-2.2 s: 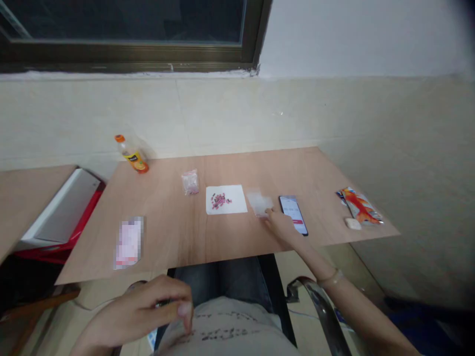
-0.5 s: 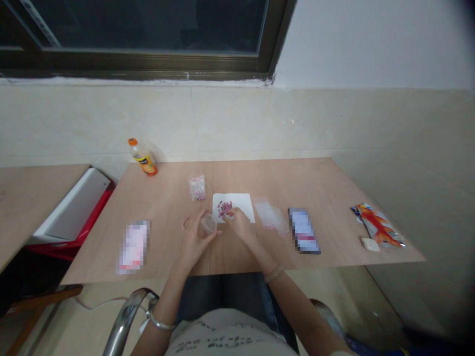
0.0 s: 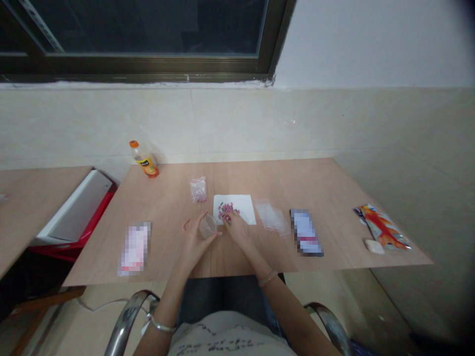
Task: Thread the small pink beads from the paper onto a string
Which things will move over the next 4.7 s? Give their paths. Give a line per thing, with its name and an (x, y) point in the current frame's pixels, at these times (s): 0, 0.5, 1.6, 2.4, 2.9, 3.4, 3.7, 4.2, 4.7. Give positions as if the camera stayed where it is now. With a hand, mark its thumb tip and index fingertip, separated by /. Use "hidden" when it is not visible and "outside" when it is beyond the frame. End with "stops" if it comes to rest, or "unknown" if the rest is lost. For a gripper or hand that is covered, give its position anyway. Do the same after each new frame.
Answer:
right hand: (226, 219)/(224, 216) (230, 210)/(230, 209) (226, 218)/(224, 217) (223, 214)/(220, 212) (230, 210)/(227, 210) (228, 217)/(225, 217) (230, 217)/(225, 215) (231, 219)/(227, 217) (225, 212)/(223, 210)

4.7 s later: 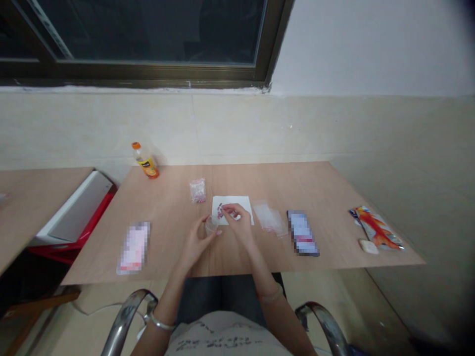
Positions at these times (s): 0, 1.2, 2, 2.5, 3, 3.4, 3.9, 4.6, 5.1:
right hand: (224, 211)/(222, 208) (231, 219)/(227, 219) (219, 217)/(216, 216) (227, 209)/(224, 208) unknown

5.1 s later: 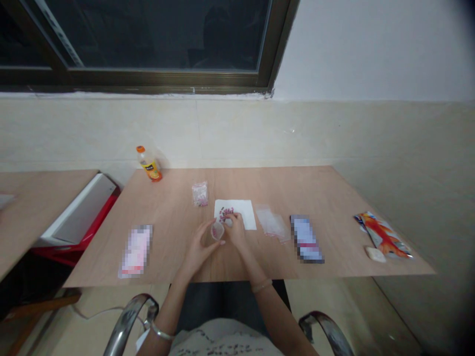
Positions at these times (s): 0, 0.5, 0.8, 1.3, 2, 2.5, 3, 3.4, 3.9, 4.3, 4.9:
small clear zip bag: (217, 231) (217, 232) (217, 232) (216, 231) (216, 231) (215, 230) (215, 233) (218, 235) (217, 237) (218, 246) (222, 244)
left hand: (222, 240)/(215, 221) (222, 241)/(215, 221) (221, 242)/(215, 221) (221, 240)/(214, 221) (220, 239)/(215, 220) (219, 239)/(213, 220) (220, 241)/(213, 221) (222, 243)/(215, 224) (223, 240)/(212, 229) (222, 242)/(212, 240) (222, 241)/(213, 243)
right hand: (225, 223)/(223, 218) (224, 221)/(222, 218) (224, 220)/(222, 219) (226, 215)/(226, 215) (225, 215)/(224, 213) (225, 224)/(223, 218) (227, 217)/(225, 215) (222, 226)/(219, 223) (221, 252)/(220, 225) (224, 243)/(220, 233) (228, 239)/(228, 237)

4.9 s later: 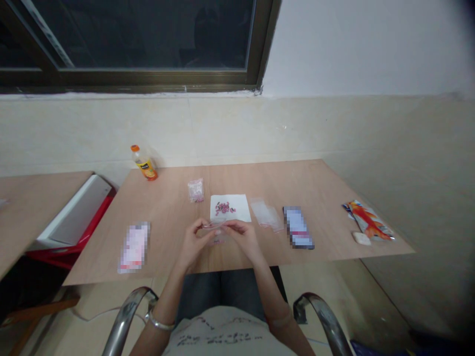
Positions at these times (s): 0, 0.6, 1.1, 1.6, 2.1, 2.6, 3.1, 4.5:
small clear zip bag: (217, 232) (221, 234) (223, 232) (221, 239) (219, 238) (213, 217) (196, 193) (195, 192)
left hand: (217, 230)/(209, 233) (214, 230)/(215, 229) (217, 231)/(218, 231) (219, 234)/(221, 234) (217, 233)/(219, 229) (202, 220)/(203, 220) (192, 197)/(189, 195) (242, 230)/(244, 219)
right hand: (223, 228)/(223, 227) (227, 228)/(227, 228) (229, 226)/(228, 226) (224, 231)/(223, 233) (224, 229)/(221, 230) (218, 216)/(217, 207) (206, 205)/(206, 193) (272, 227)/(268, 223)

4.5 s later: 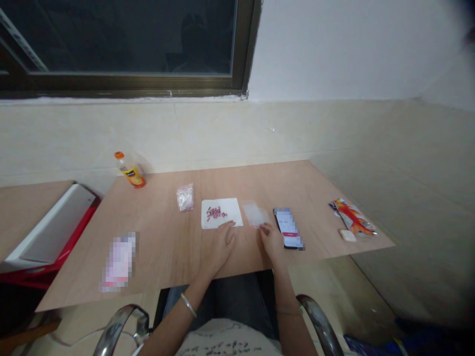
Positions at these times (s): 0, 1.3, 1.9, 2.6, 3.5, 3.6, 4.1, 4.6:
small clear zip bag: (256, 216) (250, 227) (223, 236) (219, 240) (194, 235) (193, 234) (195, 231) (202, 228)
left hand: (233, 235)/(235, 224) (237, 253)/(242, 232) (214, 236)/(217, 235) (217, 246)/(218, 228) (205, 241)/(195, 222) (204, 240)/(194, 222) (204, 234)/(196, 222) (208, 235)/(200, 218)
right hand: (263, 230)/(260, 226) (252, 222)/(252, 222) (227, 231)/(228, 230) (216, 246)/(215, 234) (209, 221)/(207, 218) (208, 220)/(205, 218) (209, 214)/(210, 216) (205, 215)/(203, 214)

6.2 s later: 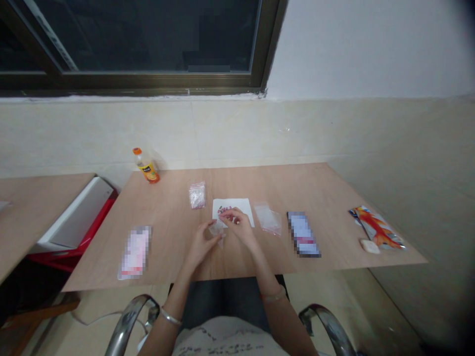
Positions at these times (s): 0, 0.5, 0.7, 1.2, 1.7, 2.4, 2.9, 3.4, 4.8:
right hand: (222, 217)/(221, 218) (233, 215)/(232, 213) (231, 219)/(230, 216) (227, 218)/(225, 216) (229, 218)/(226, 218) (223, 225)/(219, 223) (234, 217)/(233, 215) unknown

